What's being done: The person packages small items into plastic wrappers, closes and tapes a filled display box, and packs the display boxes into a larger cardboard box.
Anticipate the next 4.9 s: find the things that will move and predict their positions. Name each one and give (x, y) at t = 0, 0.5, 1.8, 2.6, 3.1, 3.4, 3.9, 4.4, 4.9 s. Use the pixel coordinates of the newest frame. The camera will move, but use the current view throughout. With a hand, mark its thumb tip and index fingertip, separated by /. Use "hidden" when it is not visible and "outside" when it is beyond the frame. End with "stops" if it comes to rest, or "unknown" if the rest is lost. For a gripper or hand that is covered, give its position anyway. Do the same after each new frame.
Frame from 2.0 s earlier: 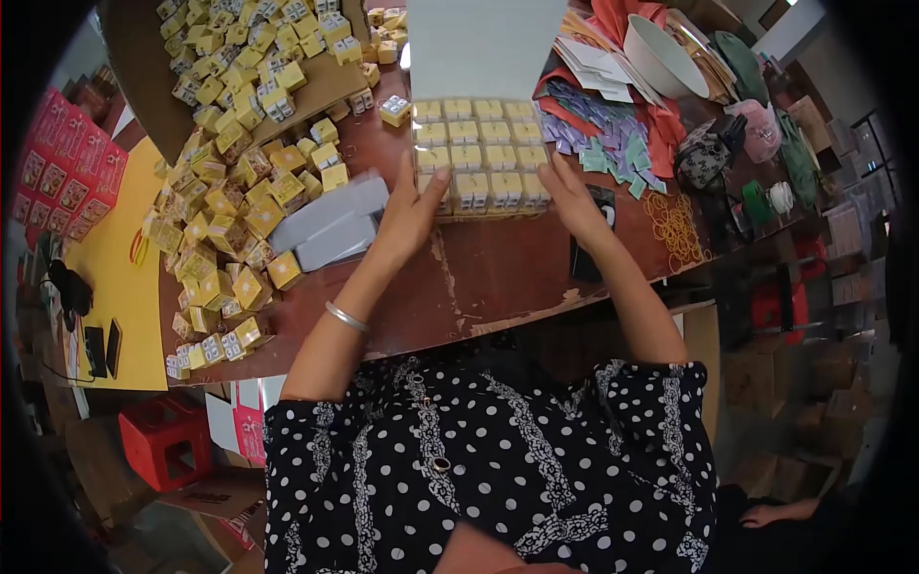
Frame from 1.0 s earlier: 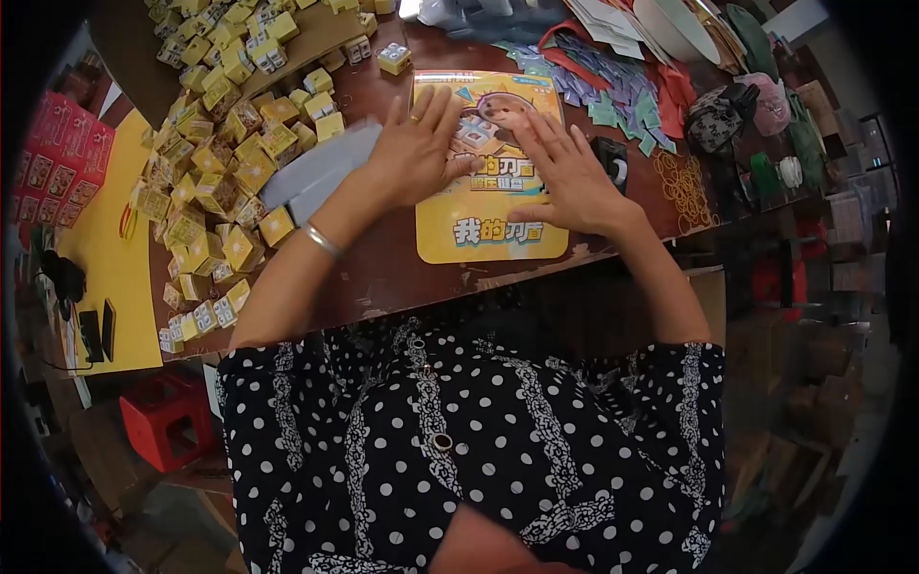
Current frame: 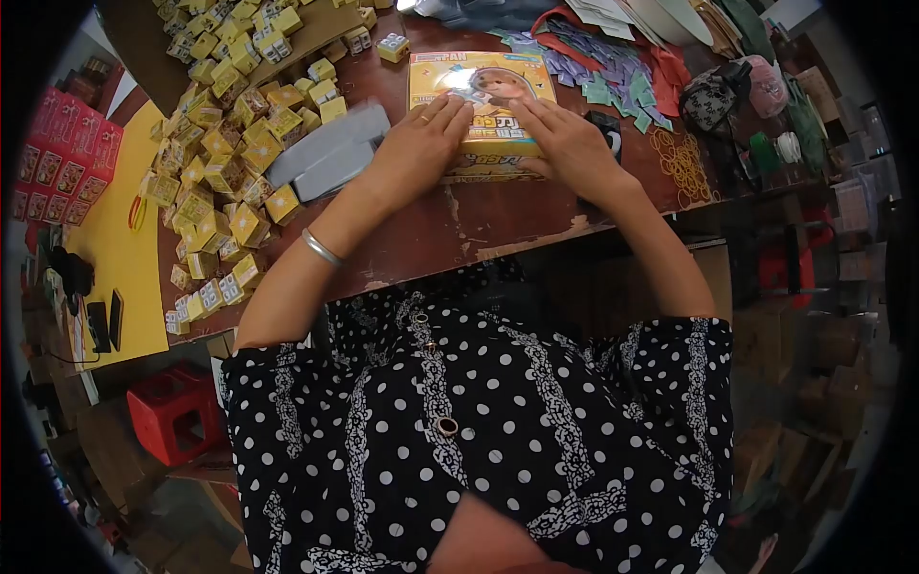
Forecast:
piece of clear tape: hidden hidden (615, 162) (613, 206) (499, 183) (501, 180) hidden hidden hidden
left hand: (458, 149)/(467, 108) (457, 165)/(468, 121) (471, 173)/(472, 122) (471, 169)/(472, 123) (467, 168)/(473, 124) (466, 161)/(470, 124) (474, 168)/(475, 121) (467, 167)/(473, 120) (464, 176)/(464, 130)
right hand: (526, 164)/(513, 104) (526, 170)/(520, 116) (613, 169)/(606, 172) (612, 205)/(614, 211) (502, 188)/(507, 181) (500, 181)/(513, 182) (498, 170)/(515, 180) (497, 179)/(526, 166) (590, 108)/(590, 98)

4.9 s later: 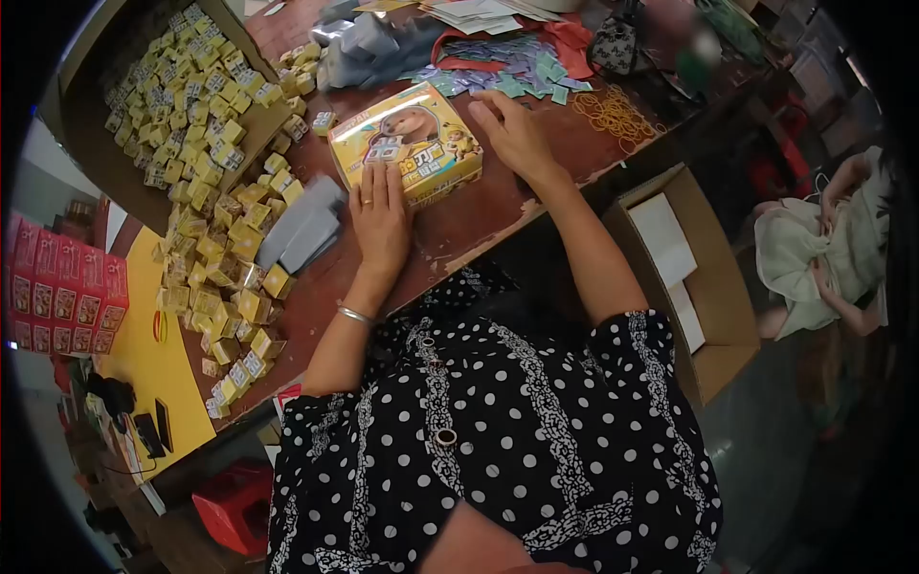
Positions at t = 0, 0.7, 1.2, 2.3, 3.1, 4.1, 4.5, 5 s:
yellow display box with white underside: (405, 146) (419, 208) (432, 191) (725, 249) (745, 335) (727, 336) (719, 334) (719, 322)
left hand: (409, 207)/(390, 169) (442, 270)/(415, 208) (416, 268)/(371, 204) (697, 153)/(712, 192) (735, 275)/(722, 294) (703, 303)/(688, 297) (693, 300)/(681, 295) (689, 290)/(691, 289)
right hand: (474, 104)/(477, 96) (434, 119)/(421, 147) (471, 87)/(448, 121) (784, 271)/(755, 261) (785, 347)/(773, 345) (767, 343)/(771, 345) (760, 334)/(764, 341) (762, 322)/(763, 335)

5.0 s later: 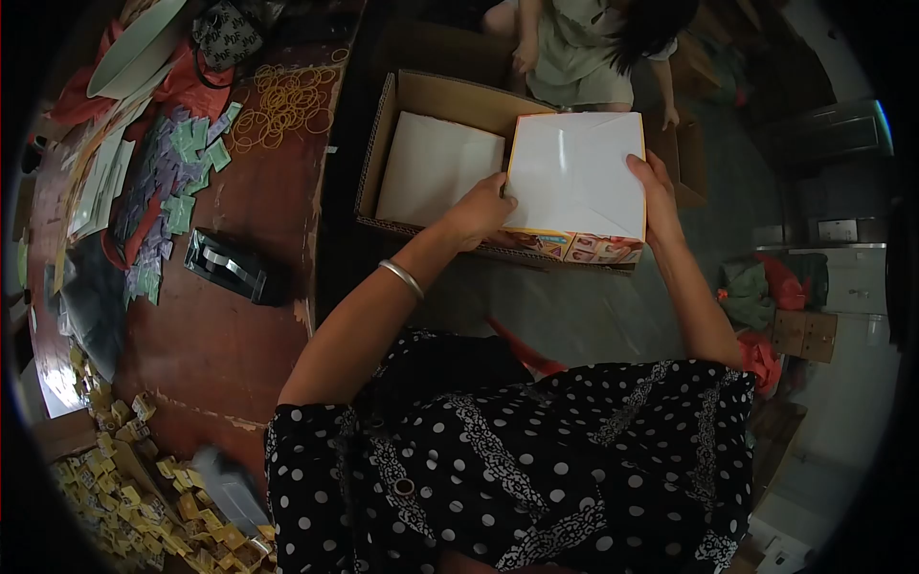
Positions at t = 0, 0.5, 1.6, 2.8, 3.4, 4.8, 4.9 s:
yellow display box with white underside: (577, 179) (564, 185) (542, 203) (628, 189) stops
large cardboard carton of display boxes: (503, 172) (503, 172) (503, 172) (503, 187) (483, 192) (577, 187) (586, 189)
left hand: (517, 199)/(519, 184) (512, 211)/(515, 187) (519, 228)/(521, 217) (329, 381)/(326, 366) (323, 382)/(326, 364) (330, 387)/(333, 388) (329, 385)/(334, 386)
right hand: (631, 156)/(637, 150) (614, 166)/(625, 158) (549, 265)/(549, 186) (492, 250)/(490, 239) (486, 253)/(497, 244) (611, 251)/(616, 244) (629, 257)/(629, 251)

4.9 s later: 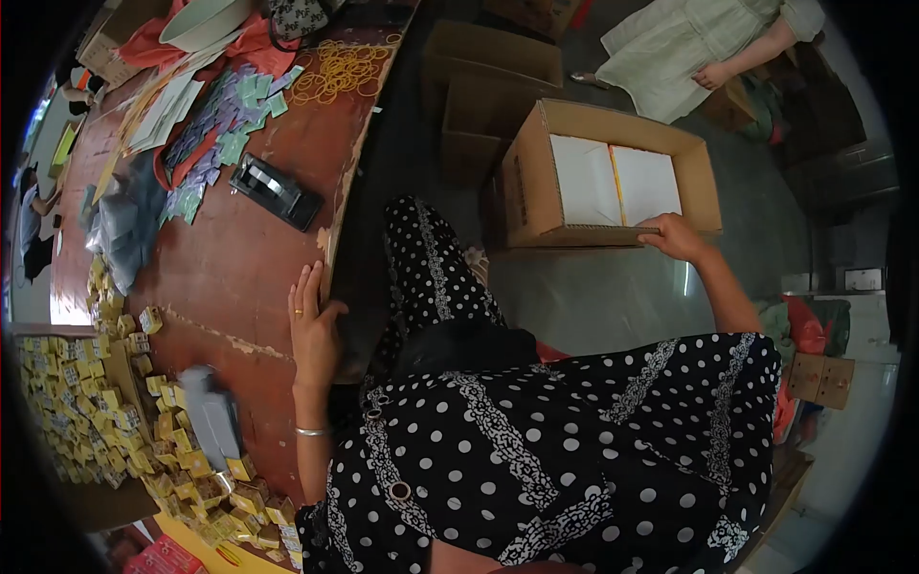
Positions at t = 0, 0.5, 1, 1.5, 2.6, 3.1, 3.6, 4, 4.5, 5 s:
large cardboard carton of display boxes: (606, 179) (606, 203) (610, 215) (611, 217) (670, 194) (680, 211) (675, 202) (658, 132) (634, 76) (634, 88)
left hand: (334, 313)/(339, 315) (321, 301)/(316, 269) (331, 300)/(322, 267) (400, 268)/(375, 240) (668, 193)/(631, 175) (683, 227)/(655, 199) (667, 239)/(639, 211) (657, 163)/(635, 151) (631, 69)/(620, 70) (647, 65)/(619, 73)
right hand: (644, 241)/(644, 238) (652, 250)/(638, 233) (654, 261)/(638, 240) (665, 303)/(664, 306) (725, 195)/(721, 198) (729, 187)/(730, 192) (725, 162)/(727, 168) (702, 96)/(705, 101) (676, 58)/(677, 59) (677, 61)/(680, 62)

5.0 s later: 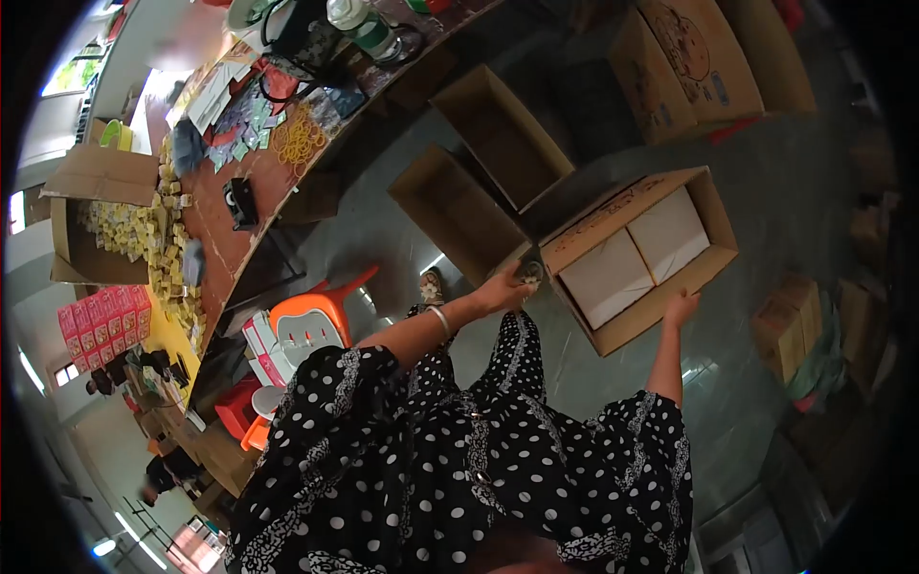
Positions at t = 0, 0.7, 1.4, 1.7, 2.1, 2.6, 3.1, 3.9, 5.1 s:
large cardboard carton of display boxes: (639, 258) (654, 269) stops
empty printed cardboard carton: (459, 215) (459, 215) (456, 210) (457, 214) (433, 246) (423, 237) (436, 234) (431, 241) (430, 290)
left hand: (534, 288)/(522, 264) (244, 278)/(232, 260) (241, 262)/(237, 243) stops
right hand: (684, 286)/(695, 288) (463, 252)/(469, 246) (426, 242)/(438, 234) (433, 230)/(439, 230) (434, 239)/(446, 233) (427, 233)/(441, 225) (457, 272)/(469, 265) (455, 277)/(468, 271) (412, 369)/(423, 363)

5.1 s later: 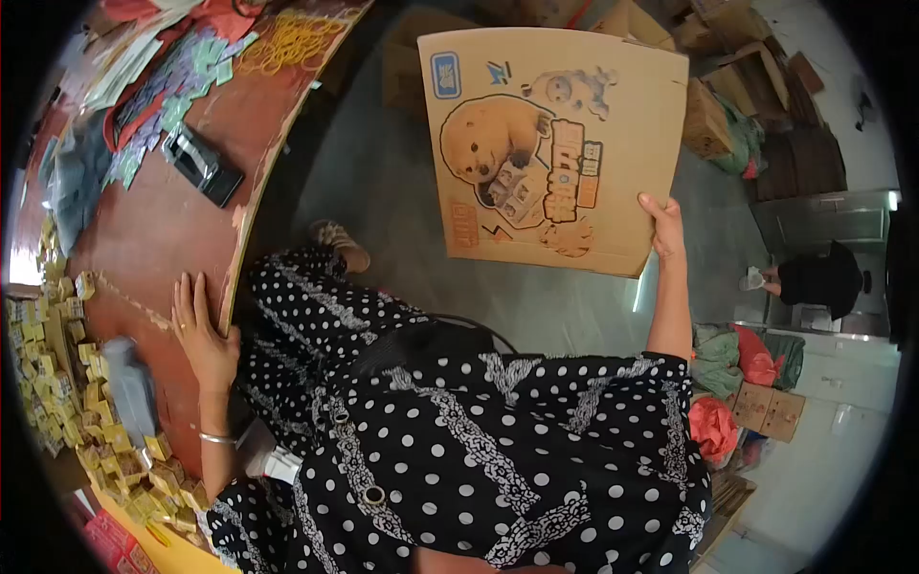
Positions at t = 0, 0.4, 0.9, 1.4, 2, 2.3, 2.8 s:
empty printed cardboard carton: (549, 151) (614, 64) (608, 32) (607, 88) (457, 153) (424, 174) (423, 185)
left hand: (222, 328)/(199, 274) (213, 318)/(191, 272) (216, 308)/(194, 268) (221, 332)/(190, 274) (244, 319)/(199, 229) (240, 317)/(199, 227) (253, 327)/(187, 262)
right hand: (637, 196)/(633, 188) (637, 181)/(639, 166) (589, 136)/(584, 114) (697, 157)/(690, 149) (475, 205)/(477, 201) (446, 231)/(444, 230) (436, 239)/(439, 236)

